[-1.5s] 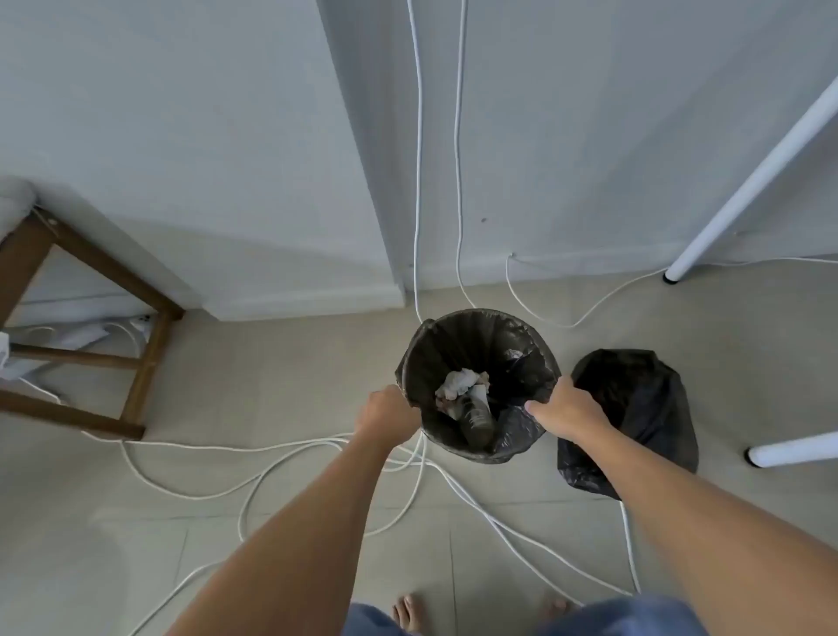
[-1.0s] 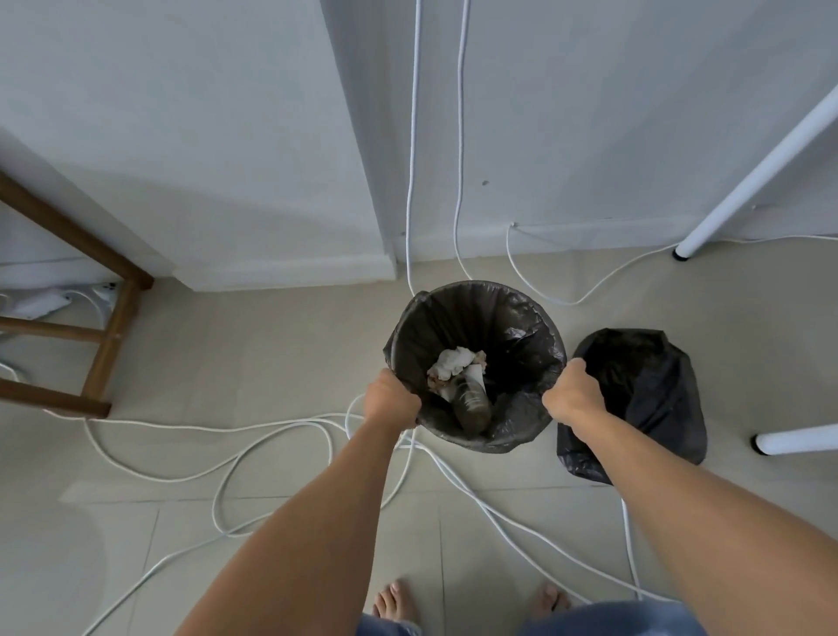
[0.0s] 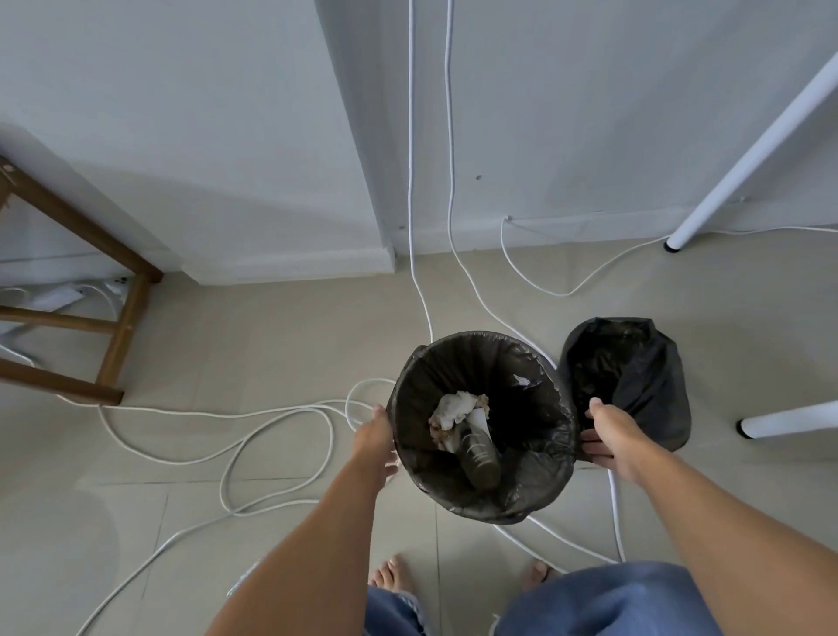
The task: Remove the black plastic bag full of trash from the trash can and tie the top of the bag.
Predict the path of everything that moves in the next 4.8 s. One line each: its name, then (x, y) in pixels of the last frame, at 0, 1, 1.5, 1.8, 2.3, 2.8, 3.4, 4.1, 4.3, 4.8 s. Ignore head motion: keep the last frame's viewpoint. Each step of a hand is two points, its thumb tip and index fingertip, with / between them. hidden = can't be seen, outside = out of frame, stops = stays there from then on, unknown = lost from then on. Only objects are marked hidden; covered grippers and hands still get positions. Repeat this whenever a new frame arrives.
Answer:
left hand: (379, 407)/(399, 430) (382, 400)/(378, 398) (401, 440)/(398, 439) (384, 455)/(389, 454) (407, 457)/(398, 463) (406, 486)/(409, 488) (403, 387)/(399, 417) (419, 370)/(406, 384) (425, 378)/(423, 387) (418, 364)/(414, 377)
right hand: (593, 401)/(581, 418) (586, 408)/(582, 412) (575, 441)/(572, 439) (595, 448)/(598, 450) (580, 454)/(595, 444) (597, 481)/(595, 481) (559, 385)/(587, 407) (523, 423)/(541, 423) (524, 425)/(526, 394) (574, 404)/(583, 376)

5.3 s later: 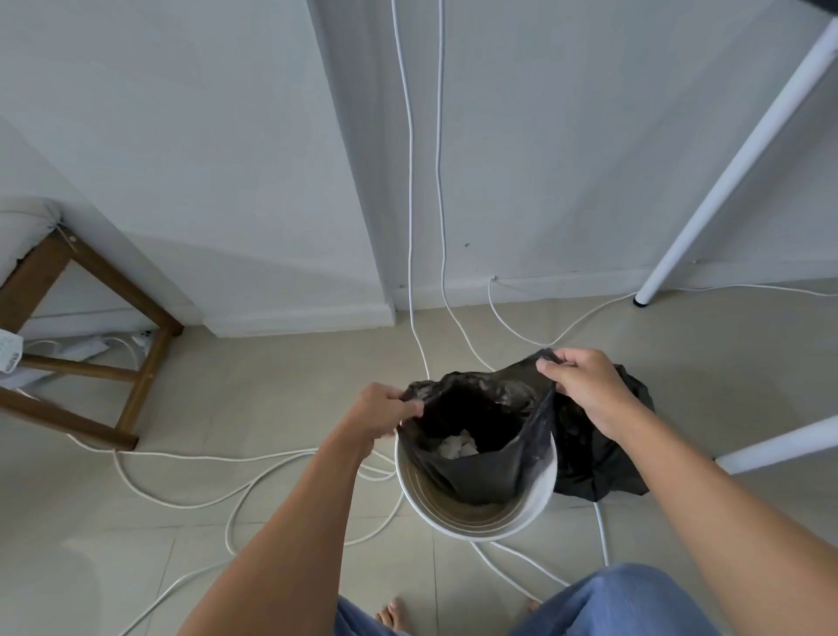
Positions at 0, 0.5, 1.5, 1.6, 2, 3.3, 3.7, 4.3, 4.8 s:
black bag full of trash: (479, 434) (482, 436) (483, 447) (483, 445) (484, 454) (469, 446) (465, 450) (435, 396) (366, 398)
left hand: (423, 408)/(414, 419) (435, 354)/(449, 361) (474, 384)/(477, 389) (470, 385)/(473, 385) (475, 402)/(478, 412) (390, 422)/(391, 438) (382, 425)/(384, 439) (325, 356)/(332, 365) (218, 341)/(217, 350)
right hand: (536, 364)/(541, 375) (506, 355)/(491, 347) (478, 384)/(488, 387) (476, 386)/(489, 388) (473, 384)/(491, 388) (539, 395)/(555, 403) (536, 396)/(549, 405) (497, 312)/(510, 320) (394, 290)/(404, 296)

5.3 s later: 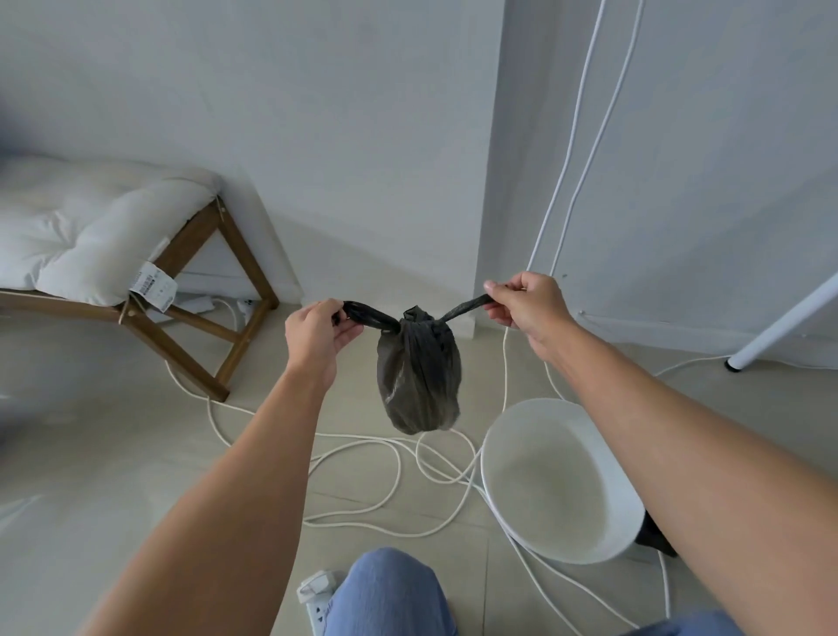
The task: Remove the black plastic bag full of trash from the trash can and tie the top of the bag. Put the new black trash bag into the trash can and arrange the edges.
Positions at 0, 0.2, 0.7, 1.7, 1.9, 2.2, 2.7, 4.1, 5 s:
black bag full of trash: (419, 372) (394, 380) (421, 430) (469, 450) stops
empty black trash bag: (655, 535) (655, 535) (655, 535) (655, 535) (655, 535) (655, 535) (737, 469) (784, 405) (686, 460)
left hand: (341, 306)/(342, 316) (345, 344)/(348, 352) (364, 394)/(368, 399) (428, 387)/(406, 379) (490, 388)/(466, 377) (564, 402)/(545, 388) (612, 408)/(604, 393) (676, 414)/(671, 361) (581, 385)/(600, 388)
right hand: (487, 285)/(499, 294) (473, 328)/(483, 335) (470, 398)/(476, 400) (552, 387)/(560, 390) (629, 405)/(637, 407) (730, 467)/(742, 479) (695, 491)/(696, 497) (751, 408)/(747, 392) (724, 423)/(711, 395)

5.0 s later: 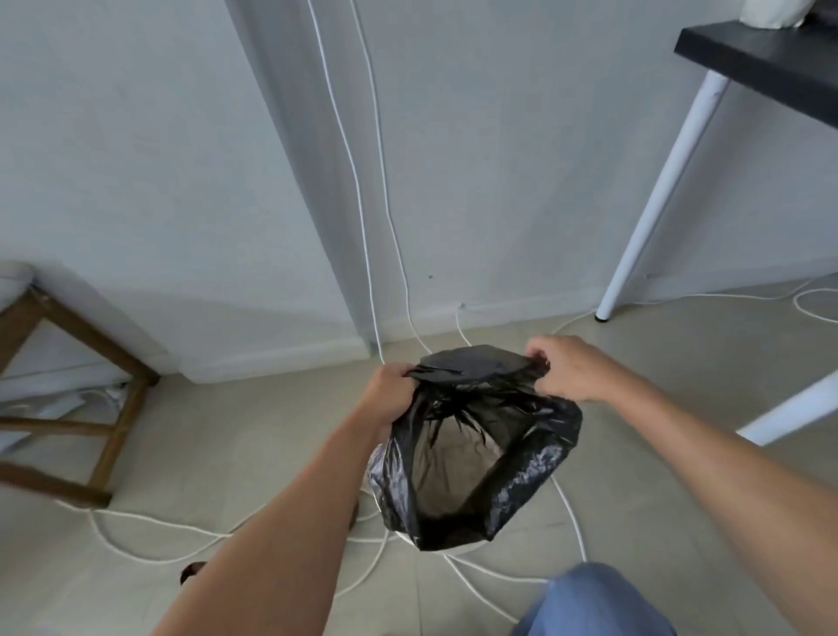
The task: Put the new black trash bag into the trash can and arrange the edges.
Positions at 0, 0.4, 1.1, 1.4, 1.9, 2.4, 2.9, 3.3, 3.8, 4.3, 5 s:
empty black trash bag: (471, 446) (472, 481) (450, 472) (450, 450) (459, 458) (452, 446) (455, 460) (454, 445) (453, 447) (453, 453) (459, 449)
left hand: (415, 389)/(434, 386) (405, 413)/(405, 420) (383, 413)/(375, 429) (387, 396)/(384, 405) (392, 443)/(382, 443) (364, 387)/(392, 427) (382, 435)/(388, 437) (380, 398)/(385, 403) (386, 409)/(387, 409) (355, 410)/(376, 435) (365, 491)/(368, 485)
right hand: (535, 389)/(523, 365) (532, 380)/(529, 386) (489, 399)/(507, 398) (500, 380)/(505, 380) (519, 425)/(524, 415) (497, 378)/(499, 405) (511, 409)/(516, 405) (492, 396)/(498, 398) (507, 402)/(502, 408) (524, 400)/(525, 421) (537, 457)/(537, 453)

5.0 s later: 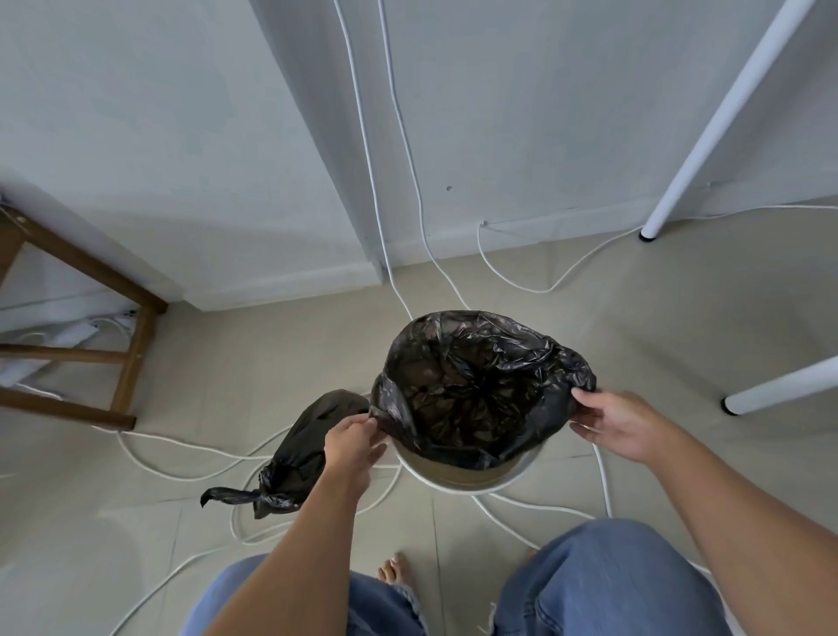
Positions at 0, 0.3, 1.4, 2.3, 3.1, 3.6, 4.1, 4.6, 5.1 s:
empty black trash bag: (479, 388) (482, 393) (480, 402) (476, 400) (483, 401) (479, 404) (476, 403) (477, 405) (474, 414)
left hand: (375, 428)/(378, 423) (386, 412)/(404, 425) (399, 475)/(405, 455) (402, 464)/(411, 456) (406, 475)/(420, 470) (367, 386)/(375, 390) (373, 373)/(376, 385) (389, 375)/(385, 381) (391, 375)/(391, 378)
right hand: (568, 398)/(569, 394) (565, 415)/(569, 418) (559, 477)/(540, 448) (555, 470)/(541, 459) (549, 468)/(544, 459) (557, 363)/(547, 363) (537, 361)/(533, 363) (541, 360)/(538, 363) (528, 357)/(523, 358)

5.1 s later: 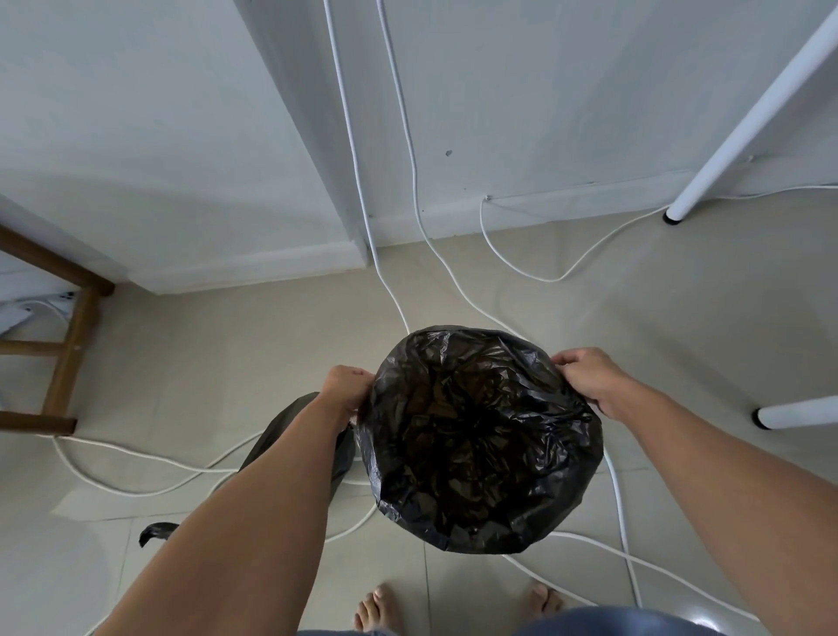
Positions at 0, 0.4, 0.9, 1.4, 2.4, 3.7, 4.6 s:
empty black trash bag: (479, 439) (488, 438) (480, 440) (478, 439) (476, 438) (481, 430) (475, 420)
left hand: (377, 388)/(377, 393) (487, 401)/(489, 390) (486, 483)/(483, 425) (480, 454)/(478, 426) (496, 472)/(498, 457) (422, 475)/(439, 400) (437, 482)/(447, 394)
right hand: (546, 368)/(540, 370) (549, 329)/(537, 344) (550, 358)/(547, 371) (553, 364)/(546, 378) (519, 457)/(518, 437) (526, 449)/(517, 399) (527, 467)/(512, 390)

